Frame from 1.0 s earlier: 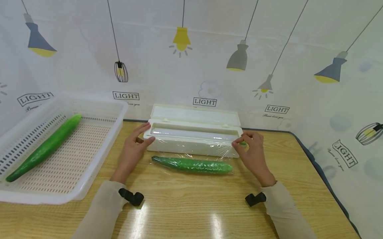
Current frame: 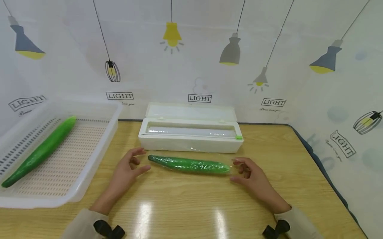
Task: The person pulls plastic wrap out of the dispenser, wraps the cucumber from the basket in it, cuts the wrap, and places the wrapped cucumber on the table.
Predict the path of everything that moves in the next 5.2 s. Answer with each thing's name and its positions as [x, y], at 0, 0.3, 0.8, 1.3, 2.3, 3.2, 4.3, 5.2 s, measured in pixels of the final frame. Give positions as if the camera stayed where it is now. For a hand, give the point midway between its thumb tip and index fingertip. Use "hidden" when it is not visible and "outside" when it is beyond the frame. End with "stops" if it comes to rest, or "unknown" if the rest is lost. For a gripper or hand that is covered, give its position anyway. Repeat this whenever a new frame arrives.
green cucumber: [189, 165] [189, 165] [190, 165] [191, 173] [192, 181] [192, 179] stops
cut sheet of clear plastic wrap: [189, 159] [189, 159] [190, 160] [191, 166] [191, 173] stops
left hand: [151, 156] [156, 154] [153, 152] [153, 156] [152, 163] [154, 171] stops
right hand: [230, 166] [224, 164] [229, 164] [232, 171] [234, 176] [228, 179] stops

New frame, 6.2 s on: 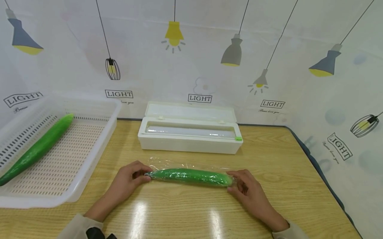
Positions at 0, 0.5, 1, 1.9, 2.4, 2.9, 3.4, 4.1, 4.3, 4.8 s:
left hand: [155, 172] [155, 171] [154, 170] [153, 169] [154, 169] [154, 169] [154, 163] [155, 167] [155, 167] [156, 172]

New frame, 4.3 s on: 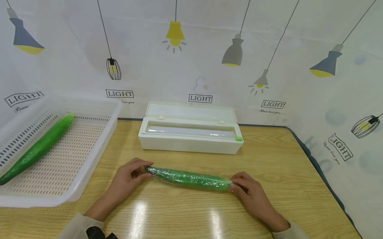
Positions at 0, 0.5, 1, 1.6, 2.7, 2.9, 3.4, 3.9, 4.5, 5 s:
green cucumber: [190, 179] [191, 180] [192, 181] [190, 184] [189, 179] [189, 175] [189, 165] [188, 168] [190, 171] [190, 171]
cut sheet of clear plastic wrap: [190, 179] [191, 180] [192, 181] [190, 184] [189, 179] [189, 175] [189, 165] [188, 168] [190, 171] [190, 171]
left hand: [155, 167] [156, 172] [157, 170] [159, 175] [158, 169] [157, 166] [158, 162] [154, 165] [162, 165] [164, 168]
right hand: [227, 181] [226, 179] [226, 181] [225, 181] [224, 182] [225, 180] [225, 162] [223, 162] [229, 168] [227, 165]

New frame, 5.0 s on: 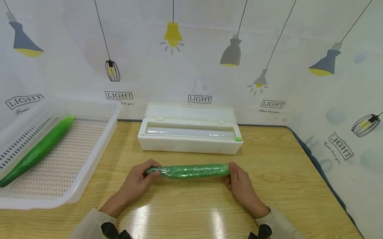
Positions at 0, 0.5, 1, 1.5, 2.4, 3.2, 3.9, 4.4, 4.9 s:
green cucumber: [190, 172] [188, 174] [191, 170] [193, 171] [191, 167] [198, 169] [215, 167] [225, 166] [243, 166]
cut sheet of clear plastic wrap: [190, 172] [188, 174] [191, 170] [193, 171] [191, 167] [198, 169] [215, 167] [225, 166] [243, 166]
left hand: [163, 168] [158, 167] [162, 162] [165, 166] [162, 163] [173, 171] [188, 172] [196, 172] [219, 181]
right hand: [226, 166] [223, 166] [228, 162] [230, 161] [227, 165] [236, 162] [250, 154] [257, 152] [267, 149]

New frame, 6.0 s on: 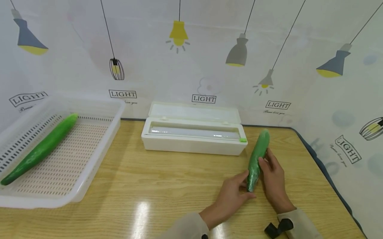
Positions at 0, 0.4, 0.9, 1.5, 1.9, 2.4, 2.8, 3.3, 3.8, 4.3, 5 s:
green cucumber: [257, 158] [256, 159] [259, 161] [262, 163] [262, 163] [265, 164] [268, 168] [269, 163] stops
cut sheet of clear plastic wrap: [257, 158] [256, 159] [259, 161] [263, 163] [263, 163] stops
left hand: [252, 179] [251, 178] [255, 180] [262, 186] [262, 190] [251, 190] [228, 186] [198, 162] [168, 126] [165, 129] [164, 129]
right hand: [261, 150] [259, 150] [261, 152] [262, 155] [264, 154] [264, 156] [264, 158] [262, 149] [247, 134] [233, 136] [232, 136]

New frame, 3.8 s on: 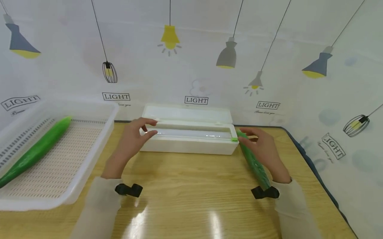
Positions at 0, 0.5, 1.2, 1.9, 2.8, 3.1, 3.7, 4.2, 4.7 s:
clear plastic wrap film: [189, 134] [190, 134] [189, 134] [187, 132] [189, 132] [189, 130] [189, 128] [190, 126] [192, 125]
left hand: [160, 128] [158, 130] [157, 130] [155, 125] [154, 126] [154, 124] [153, 121] [151, 117] [149, 113]
right hand: [238, 134] [224, 136] [223, 136] [221, 133] [224, 129] [225, 127] [228, 123] [232, 120] [237, 118]

